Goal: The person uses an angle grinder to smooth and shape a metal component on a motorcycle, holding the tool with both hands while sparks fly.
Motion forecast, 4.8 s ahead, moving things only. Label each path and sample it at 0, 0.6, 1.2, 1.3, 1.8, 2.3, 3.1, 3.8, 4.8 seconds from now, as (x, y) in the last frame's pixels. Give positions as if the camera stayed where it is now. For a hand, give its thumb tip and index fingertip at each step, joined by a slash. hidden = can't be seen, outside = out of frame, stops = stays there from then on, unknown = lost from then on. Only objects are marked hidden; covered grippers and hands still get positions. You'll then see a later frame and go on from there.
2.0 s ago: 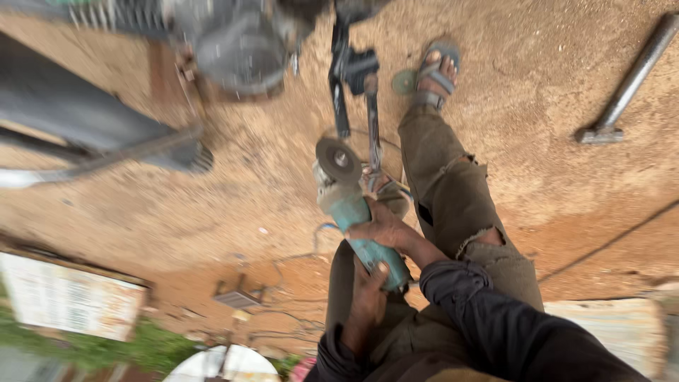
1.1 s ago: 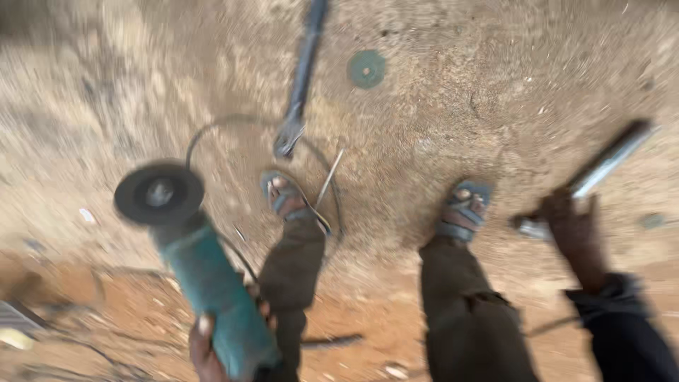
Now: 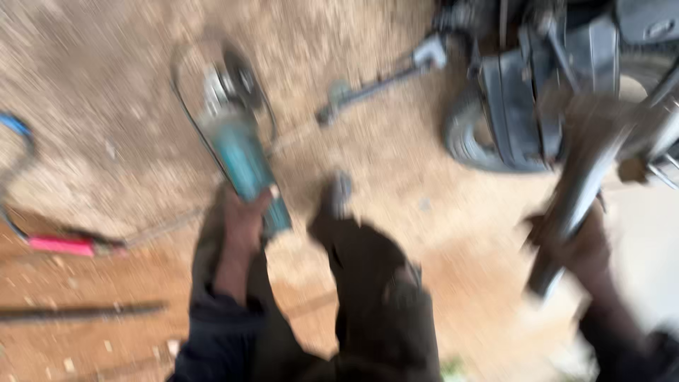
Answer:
teal angle grinder: (239, 149) (223, 140) (254, 137) (254, 92) (212, 91) (217, 76) (212, 62) (280, 80) (488, 69)
metal-handled hammer: (581, 180) outside outside outside hidden hidden hidden (604, 238) (495, 99)
left hand: (273, 190)/(253, 182) (274, 175)/(245, 164) (293, 165)/(257, 146) (309, 152)/(268, 126) (277, 131)/(238, 120) (282, 113)/(238, 92) (275, 93)/(228, 73) (324, 140)/(307, 118) (472, 185)/(407, 114)
right hand: (537, 223)/(562, 191) (523, 45)/(549, 14) (596, 40)/(627, 11) (601, 35)/(631, 7) (601, 44)/(626, 17) (618, 29)/(649, 5) (659, 79)/outside (591, 321)/(604, 311) (512, 52)/(516, 26)

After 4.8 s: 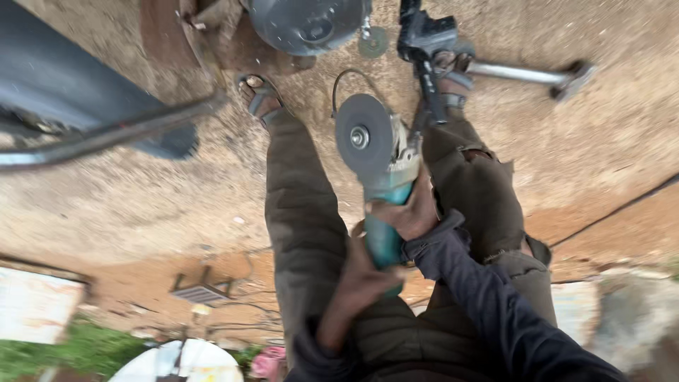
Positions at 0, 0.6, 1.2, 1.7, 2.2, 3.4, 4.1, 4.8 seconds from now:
teal angle grinder: (386, 191) (391, 176) (377, 172) (393, 159) (373, 151) (380, 131) stops
left hand: (396, 263)/(371, 223) (400, 264)/(380, 214) (392, 261)/(358, 201) (405, 256)/(365, 206) (402, 228)/(369, 212) (401, 219)/(350, 167) stops
right hand: (369, 205)/(388, 160) (372, 195)/(411, 151) (362, 187)/(413, 153) (379, 180)/(405, 150) (377, 167)/(343, 163) (383, 146)/(344, 139) stops

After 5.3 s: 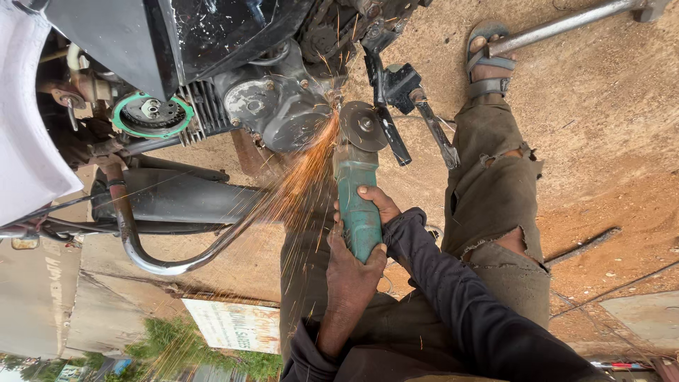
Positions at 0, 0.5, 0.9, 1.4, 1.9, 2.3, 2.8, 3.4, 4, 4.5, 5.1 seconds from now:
left hand: (382, 250)/(335, 223) (384, 250)/(338, 225) (389, 248)/(336, 220) (390, 248)/(342, 227) (389, 244)/(337, 220) (395, 248)/(345, 227) stops

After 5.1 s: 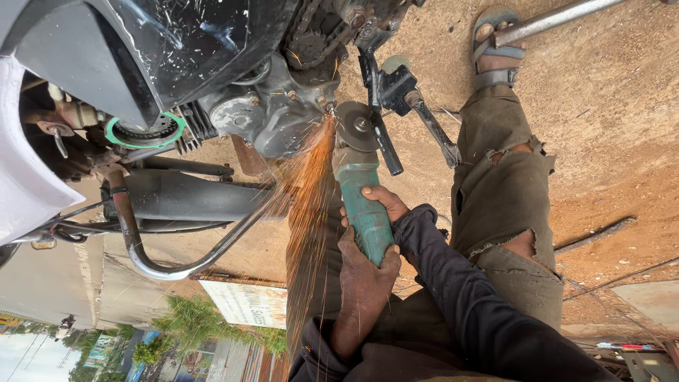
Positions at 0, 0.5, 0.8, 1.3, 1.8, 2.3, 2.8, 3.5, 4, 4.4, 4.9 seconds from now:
teal angle grinder: (359, 180) (360, 178) (360, 175) (362, 179) (364, 179) (364, 181) (363, 186) (370, 173) (377, 173) (382, 173) (390, 171)
left hand: (397, 250)/(347, 230) (396, 252)/(349, 234) (398, 250)/(350, 228) (398, 250)/(352, 229) (397, 253)/(355, 233) (391, 251)/(358, 233) (403, 254)/(359, 229) (413, 240)/(368, 204) (414, 241)/(379, 201) (411, 239)/(374, 201) (413, 237)/(384, 196)
right hand: (366, 189)/(345, 195) (367, 189)/(347, 193) (368, 188)/(348, 192) (370, 191)/(351, 195) (369, 191)/(350, 195) (367, 193)/(355, 192) (358, 212)/(369, 190) (359, 198)/(384, 176) (361, 199)/(386, 172) (362, 201)/(393, 167) (365, 199)/(398, 165)

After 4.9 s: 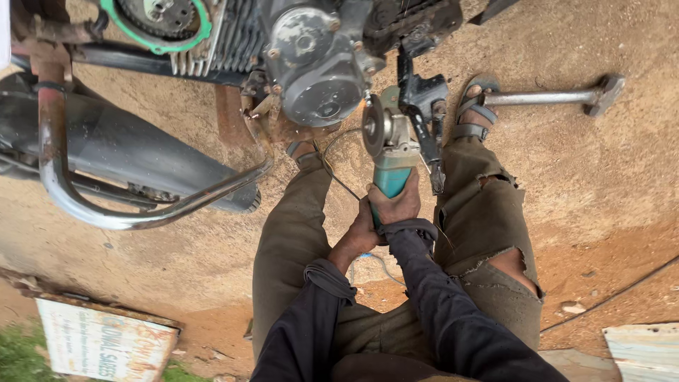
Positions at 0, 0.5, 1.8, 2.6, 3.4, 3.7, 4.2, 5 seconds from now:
teal angle grinder: (393, 167) (395, 167) (389, 175) (390, 175) (374, 176) (374, 176) (376, 171) (384, 187)
left hand: (393, 236)/(370, 191) (402, 234)/(374, 191) (389, 242)/(367, 207) (393, 244)/(371, 201) (377, 245)/(344, 213) (377, 245)/(346, 211) (379, 238)/(347, 207) (376, 257)/(356, 224)
right hand: (370, 186)/(409, 162) (370, 186)/(405, 166) (368, 197)/(385, 180) (366, 196)/(393, 176) (360, 199)/(368, 182) (360, 198)/(368, 179) (362, 194)/(370, 176) (370, 208)/(385, 192)

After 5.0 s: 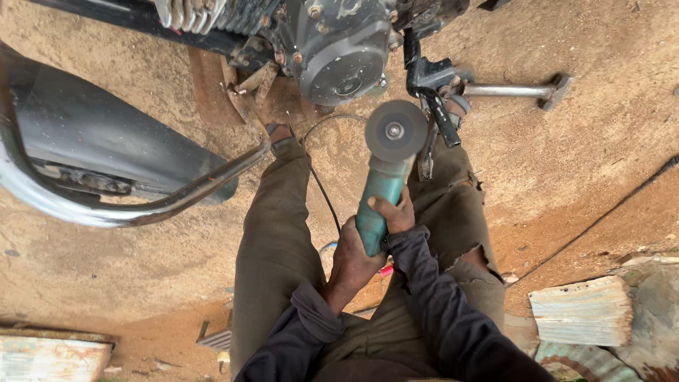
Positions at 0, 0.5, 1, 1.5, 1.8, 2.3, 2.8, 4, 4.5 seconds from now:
teal angle grinder: (386, 176) (386, 170) (399, 156) (403, 131) (396, 141) (397, 145) (391, 144) (365, 186) (367, 191)
left hand: (384, 251)/(356, 217) (382, 241)/(356, 202) (395, 192)/(382, 149) (403, 162)/(383, 117) (399, 166)/(379, 118) (393, 171)/(367, 136) (391, 177)/(368, 135) (371, 232)/(345, 177) (374, 229)/(345, 192)
right hand: (373, 200)/(383, 182) (371, 192)/(378, 170) (382, 164)/(396, 142) (401, 138)/(420, 115) (390, 144)/(406, 125) (393, 151)/(392, 131) (388, 148)/(391, 125) (370, 190)/(357, 160) (378, 193)/(355, 175)

